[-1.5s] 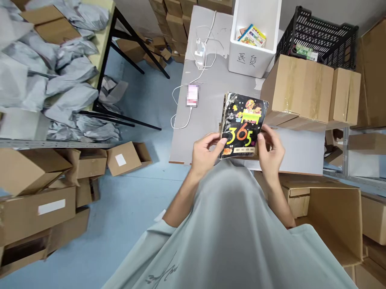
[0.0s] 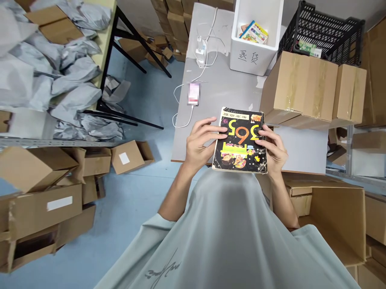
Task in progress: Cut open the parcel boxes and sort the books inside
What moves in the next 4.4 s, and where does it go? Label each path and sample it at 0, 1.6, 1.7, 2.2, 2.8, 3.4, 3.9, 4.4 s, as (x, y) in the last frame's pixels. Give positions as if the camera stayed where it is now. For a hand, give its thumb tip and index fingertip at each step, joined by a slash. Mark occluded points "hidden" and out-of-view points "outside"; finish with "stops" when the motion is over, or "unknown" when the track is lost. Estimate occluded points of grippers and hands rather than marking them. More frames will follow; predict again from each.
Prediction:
black 365 book: (240, 140) (239, 140) (237, 136) (243, 126) (282, 128) (283, 119) (323, 79) (331, 35)
left hand: (225, 140)/(225, 138) (234, 140)/(236, 138) (234, 138)/(230, 127) (233, 142)/(231, 140) (278, 144)/(277, 129) (284, 131)/(269, 119) (317, 91)/(304, 80) (275, 83)/(261, 80)
right hand: (259, 145)/(255, 143) (244, 144)/(242, 133) (244, 143)/(241, 136) (254, 136)/(250, 135) (274, 141)/(266, 132) (297, 135)/(287, 122) (333, 99)/(324, 94) (314, 109)/(302, 110)

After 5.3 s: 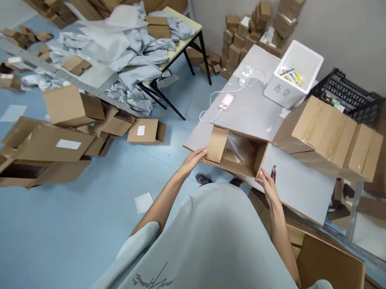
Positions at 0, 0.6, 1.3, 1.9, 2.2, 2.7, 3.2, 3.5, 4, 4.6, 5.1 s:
open cardboard box: (237, 153) (124, 143) outside (30, 185) (38, 141) (48, 99) (48, 112) stops
left hand: (209, 148)/(210, 150) outside/(21, 173) outside outside outside outside outside (13, 150)/(21, 151) (119, 166)/(127, 163) (251, 174)/(248, 170) (333, 179)/(327, 166)
right hand: (259, 171)/(257, 166) (120, 147)/(132, 141) outside outside outside outside outside (24, 145)/(50, 148) (123, 177)/(142, 172) (260, 197)/(266, 196) (350, 173)/(356, 178)

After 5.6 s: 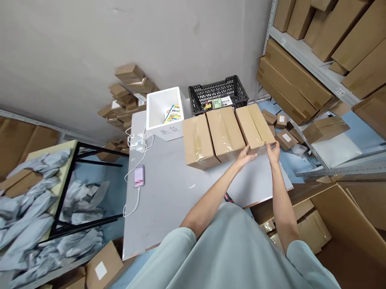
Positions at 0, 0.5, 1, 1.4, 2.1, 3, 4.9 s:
narrow taped cardboard box: (255, 127) (255, 169) (238, 180) (174, 204) (173, 206) (178, 201) (175, 194)
left hand: (261, 158)/(253, 144) (233, 183)/(229, 171) (221, 204)/(226, 195) (133, 221)/(152, 207) (149, 231)/(151, 226) (150, 232)/(154, 227) (158, 225)/(159, 222)
right hand: (268, 142)/(272, 141) (257, 197)/(261, 193) (265, 166)/(271, 166) (203, 225)/(222, 207) (194, 213)/(203, 205) (205, 201)/(210, 196) (193, 207)/(202, 199)

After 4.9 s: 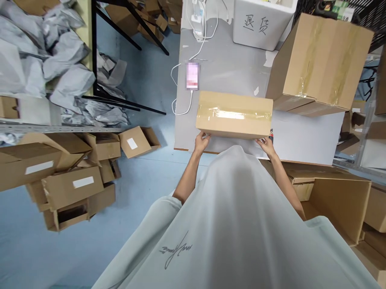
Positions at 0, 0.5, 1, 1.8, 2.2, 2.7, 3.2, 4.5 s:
narrow taped cardboard box: (235, 116) (232, 120) (223, 111) (241, 112) (224, 115) (236, 122) (227, 125) (238, 124)
taped cardboard box: (297, 63) (297, 63) (297, 63) (297, 63) (297, 63) (297, 63) (297, 63) (304, 68)
taped cardboard box: (344, 67) (344, 67) (344, 67) (344, 67) (344, 67) (344, 67) (344, 67) (368, 72)
left hand: (211, 134)/(209, 132) (207, 130)/(205, 130) (215, 137)/(217, 127) (230, 131)/(221, 116) (227, 132)/(219, 117) (209, 126)/(206, 126) (202, 132)/(201, 127) (287, 87)/(277, 84)
right hand: (253, 137)/(255, 133) (256, 137)/(257, 130) (251, 134)/(249, 130) (251, 133)/(253, 121) (243, 135)/(239, 129) (260, 135)/(262, 125) (251, 136)/(250, 127) (332, 104)/(330, 105)

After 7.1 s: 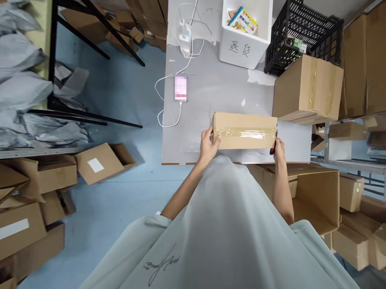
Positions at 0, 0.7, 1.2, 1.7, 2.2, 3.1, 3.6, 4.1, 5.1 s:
narrow taped cardboard box: (245, 131) (241, 133) (236, 135) (235, 135) (238, 135) (244, 132) stops
red and black utility knife: (273, 149) (230, 131) (217, 140) (210, 140) (234, 136) (277, 129) (243, 132) (225, 130) (273, 133)
left hand: (220, 136)/(215, 126) (220, 143)/(215, 127) (222, 144)/(219, 129) (222, 145)/(219, 130) (221, 143)/(217, 128) (220, 140)/(213, 125) (224, 143)/(220, 125) stops
right hand: (272, 133)/(273, 140) (244, 137)/(240, 128) (234, 143)/(230, 136) (229, 143)/(225, 139) unknown

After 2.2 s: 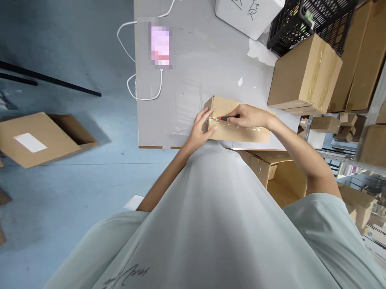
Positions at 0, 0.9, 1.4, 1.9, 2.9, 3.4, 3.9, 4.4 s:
narrow taped cardboard box: (238, 120) (241, 118) (242, 119) (240, 118) (240, 120) (231, 119) (225, 115) (259, 120)
red and black utility knife: (245, 124) (268, 120) (245, 123) (234, 123) (268, 125) (282, 128) (262, 127) (292, 123)
left hand: (218, 128)/(213, 110) (217, 125)/(208, 106) (222, 129)/(217, 107) (225, 129)/(219, 108) (223, 128)/(214, 106) (214, 126)/(200, 103) (191, 121)/(171, 106) (229, 115)/(221, 106)

